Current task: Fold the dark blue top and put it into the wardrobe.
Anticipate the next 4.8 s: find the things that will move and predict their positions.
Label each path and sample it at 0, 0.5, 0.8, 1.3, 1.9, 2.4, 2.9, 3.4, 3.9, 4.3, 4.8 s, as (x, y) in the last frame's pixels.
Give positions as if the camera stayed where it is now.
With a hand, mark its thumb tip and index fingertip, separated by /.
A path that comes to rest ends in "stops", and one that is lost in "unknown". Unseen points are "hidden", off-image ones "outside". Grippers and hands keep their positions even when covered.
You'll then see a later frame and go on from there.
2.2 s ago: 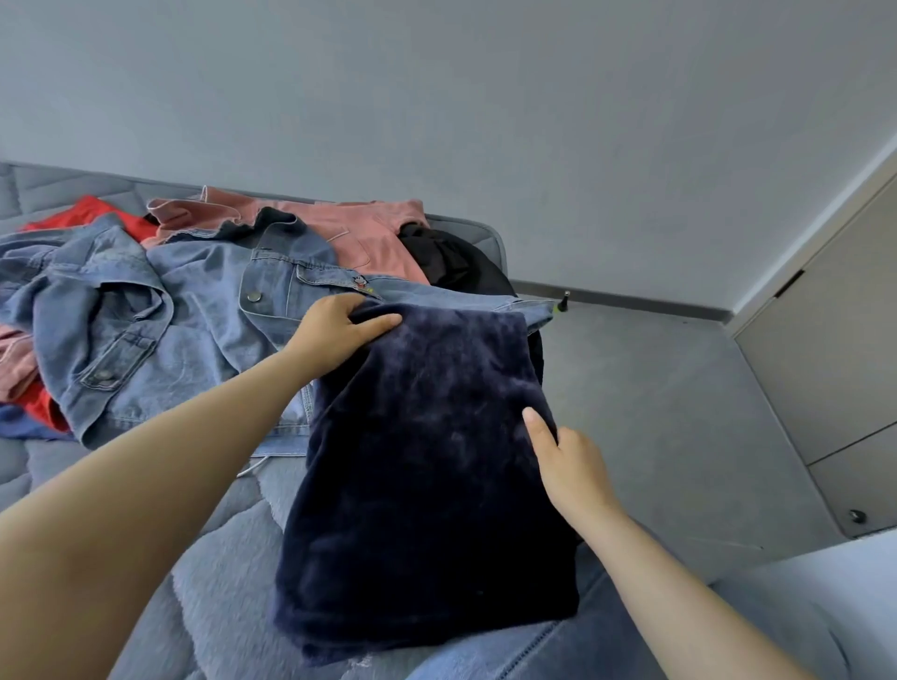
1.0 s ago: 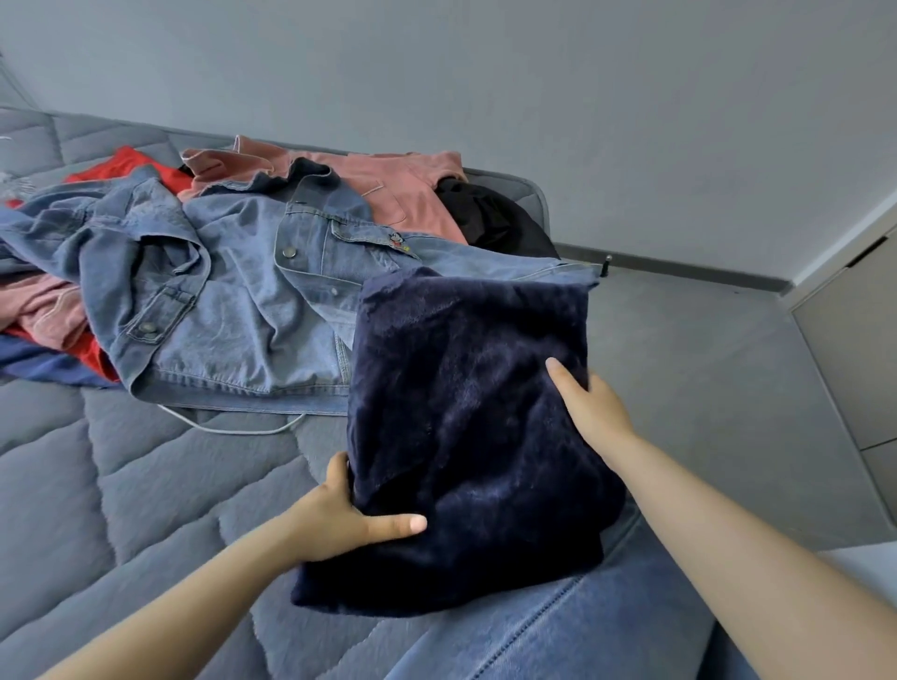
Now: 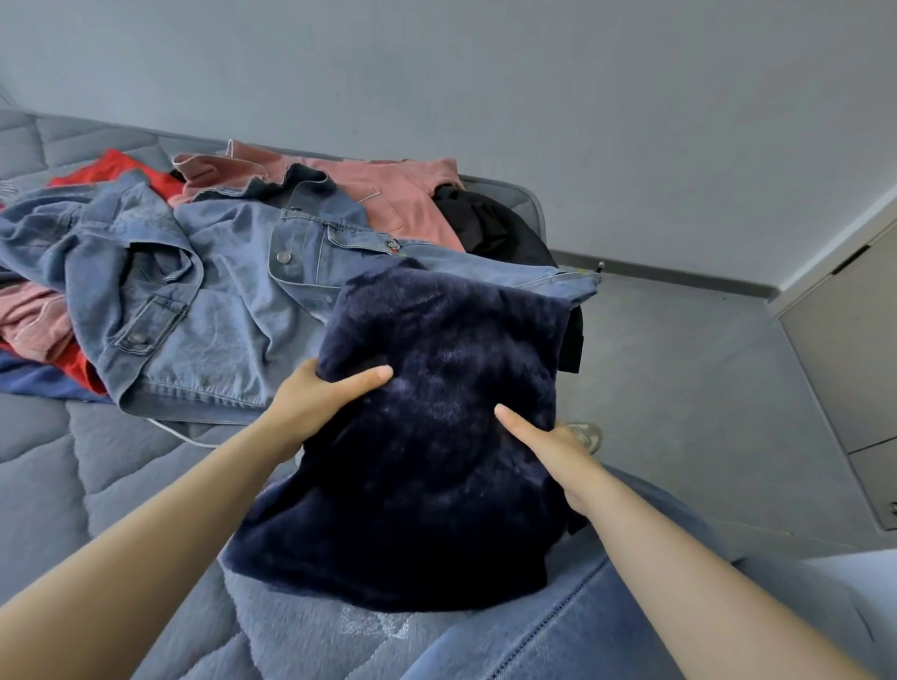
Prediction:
dark blue fleece top: (428, 435) (449, 376) (391, 320) (623, 155) outside hidden hidden hidden hidden hidden hidden
left hand: (385, 366)/(362, 363) (409, 296)/(397, 262) (365, 158)/(375, 150) outside outside unknown
right hand: (495, 407)/(511, 413) (552, 376)/(538, 368) (516, 309)/(476, 318) (740, 162)/(662, 190) outside unknown

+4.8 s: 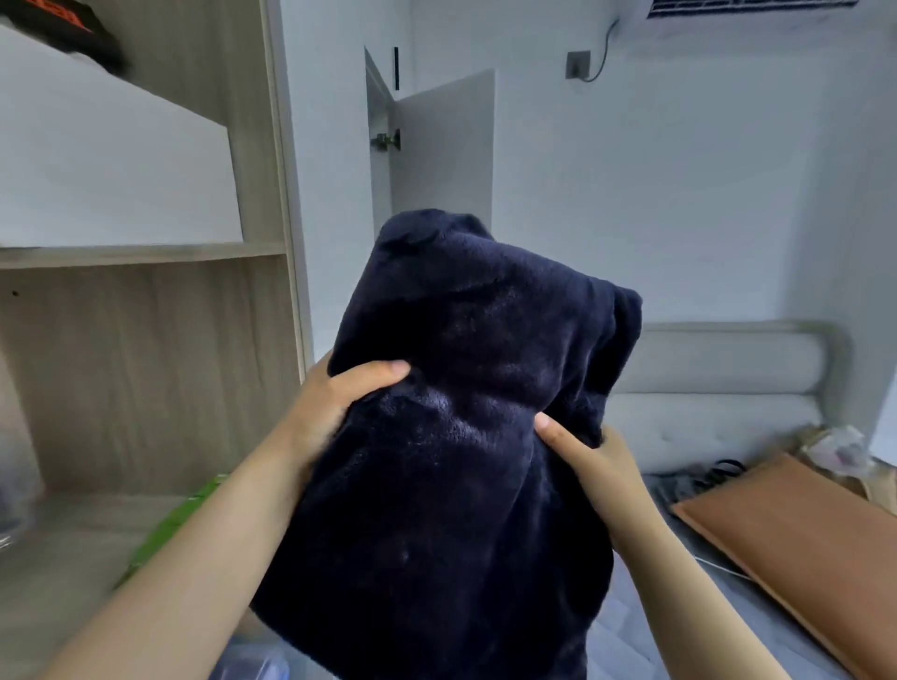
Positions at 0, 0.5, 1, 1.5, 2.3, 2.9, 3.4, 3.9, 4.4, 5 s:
dark blue fleece top: (455, 449) (482, 397) (472, 326) (451, 301) (424, 278) (385, 284) (385, 276) (376, 284) (391, 274) (390, 275)
left hand: (403, 372)/(413, 356) (451, 349)/(458, 342) (456, 306)/(455, 300) (434, 288)/(431, 284) (409, 264)/(398, 259) (355, 270)/(329, 279) (379, 285)/(363, 270) (361, 285)/(348, 272) (394, 299)/(370, 279) (385, 319)/(382, 279)
right hand: (537, 418)/(536, 405) (550, 387)/(559, 376) (522, 330)/(530, 327) (479, 304)/(485, 300) (437, 269)/(439, 268) (384, 265)/(388, 262) (389, 292)/(385, 278) (368, 288)/(359, 279) (404, 298)/(405, 286) (397, 296)/(404, 282)

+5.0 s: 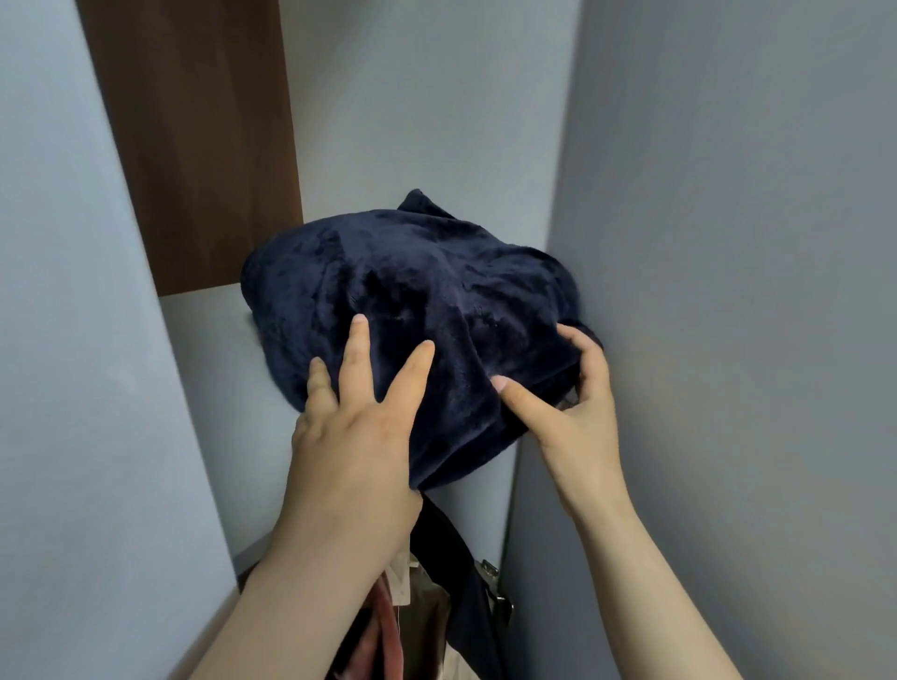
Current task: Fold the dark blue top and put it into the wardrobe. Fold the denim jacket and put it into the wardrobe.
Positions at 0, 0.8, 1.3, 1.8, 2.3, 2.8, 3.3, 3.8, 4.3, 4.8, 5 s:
dark blue fleece top: (418, 329) (341, 280) (329, 283) (314, 318) (314, 318) hidden hidden hidden hidden hidden hidden
left hand: (426, 462)/(428, 320) (401, 377)/(355, 303) (388, 377)/(340, 312) (426, 410)/(397, 341) outside/(584, 582) unknown
right hand: (494, 382)/(548, 323) (407, 343)/(419, 277) (371, 349)/(370, 300) (477, 382)/(469, 333) outside/(727, 633) unknown

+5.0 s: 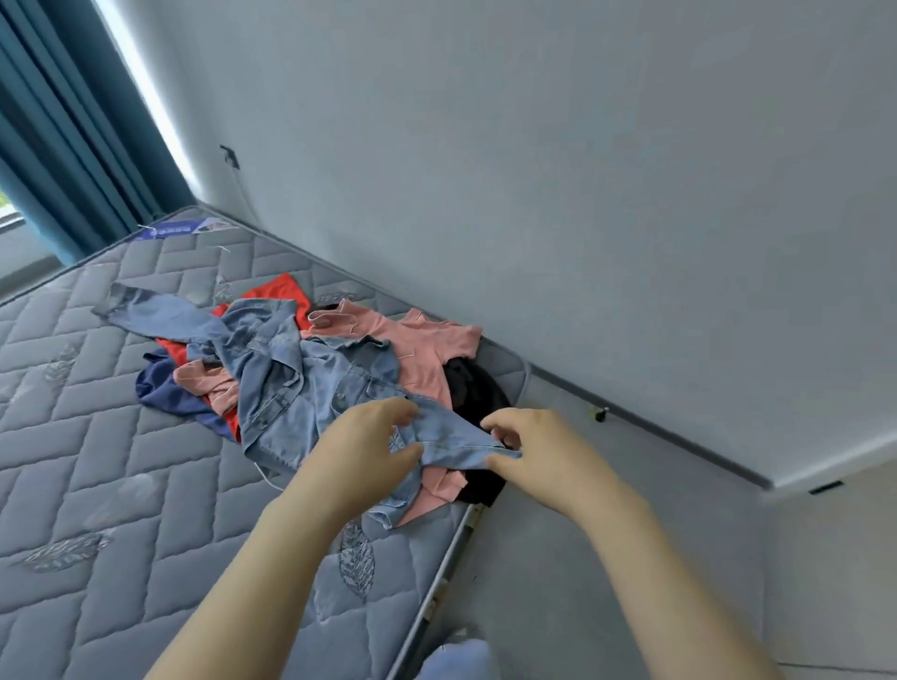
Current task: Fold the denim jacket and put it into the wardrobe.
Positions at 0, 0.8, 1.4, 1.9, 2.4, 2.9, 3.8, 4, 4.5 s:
light blue denim jacket: (315, 393) (315, 393) (315, 393) (316, 410) (317, 418) (312, 417) (308, 444) (297, 446) (301, 438)
left hand: (418, 438)/(420, 403) (343, 434)/(353, 420) (300, 443)/(304, 422) (329, 428)/(313, 419) (290, 465)/(283, 458) (314, 448)/(310, 444) (306, 453)/(299, 449) (298, 466)/(288, 459) (307, 479)/(294, 470)
right hand: (490, 455)/(479, 426) (381, 460)/(387, 443) (331, 451)/(345, 429) (361, 430)/(357, 442) (430, 435)/(428, 441) (379, 421)/(382, 424) (350, 462)/(376, 431) (347, 446)/(354, 448) (391, 438)/(405, 434)

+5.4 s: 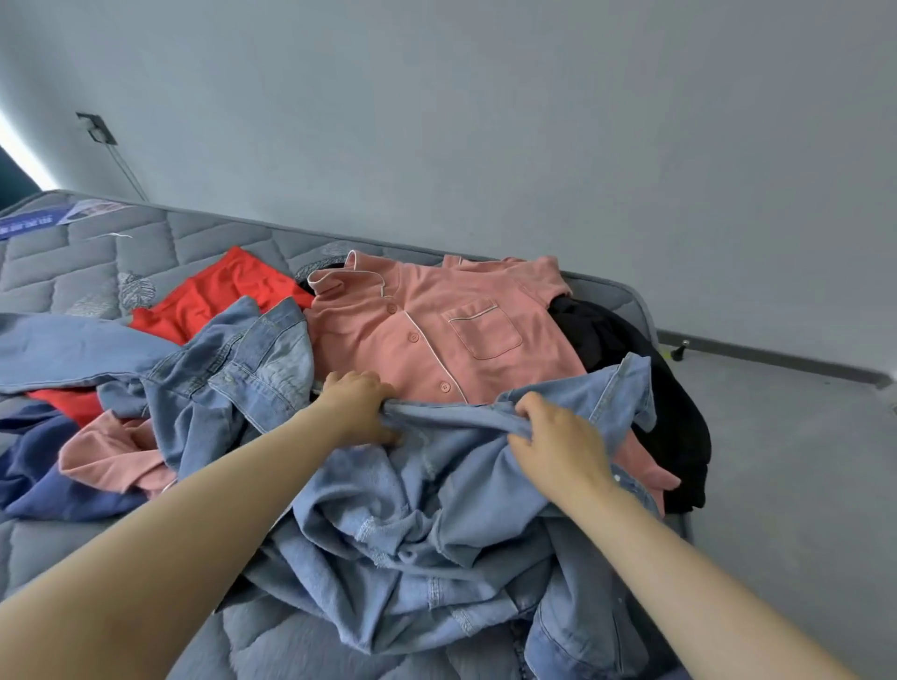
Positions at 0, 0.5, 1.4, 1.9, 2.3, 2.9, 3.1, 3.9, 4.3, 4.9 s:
light blue denim jacket: (406, 491) (441, 466) (561, 388) (784, 119) hidden hidden (572, 169) (446, 384) (447, 392) (465, 396)
left hand: (405, 437)/(389, 403) (423, 307)/(419, 302) (490, 189)/(470, 196) unknown
right hand: (516, 421)/(520, 414) (554, 417)/(578, 371) outside/(855, 115) unknown

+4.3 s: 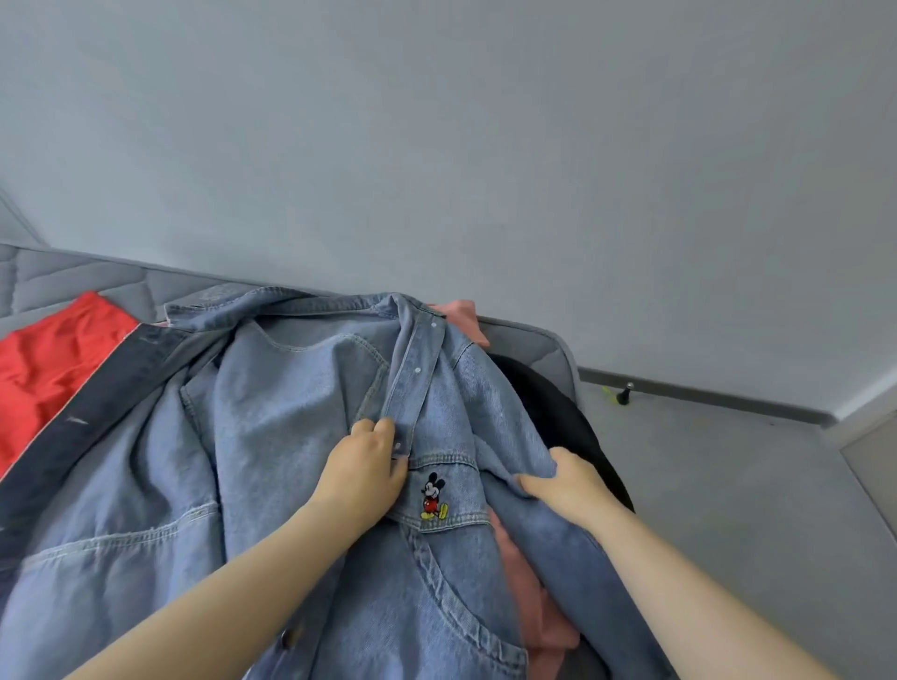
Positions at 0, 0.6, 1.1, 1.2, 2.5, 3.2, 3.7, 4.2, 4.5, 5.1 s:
light blue denim jacket: (301, 484) (320, 492) (267, 556) (269, 566) (249, 661) (234, 656) (213, 653) (222, 617) (248, 582) outside
left hand: (402, 445)/(391, 432) (356, 489)/(367, 494) (244, 539)/(253, 539) (277, 552)/(265, 557) outside outside outside outside outside/(296, 668) outside
right hand: (515, 475)/(541, 477) (546, 443)/(566, 410) (467, 570)/(501, 545) (458, 595)/(496, 582) outside outside outside outside outside outside

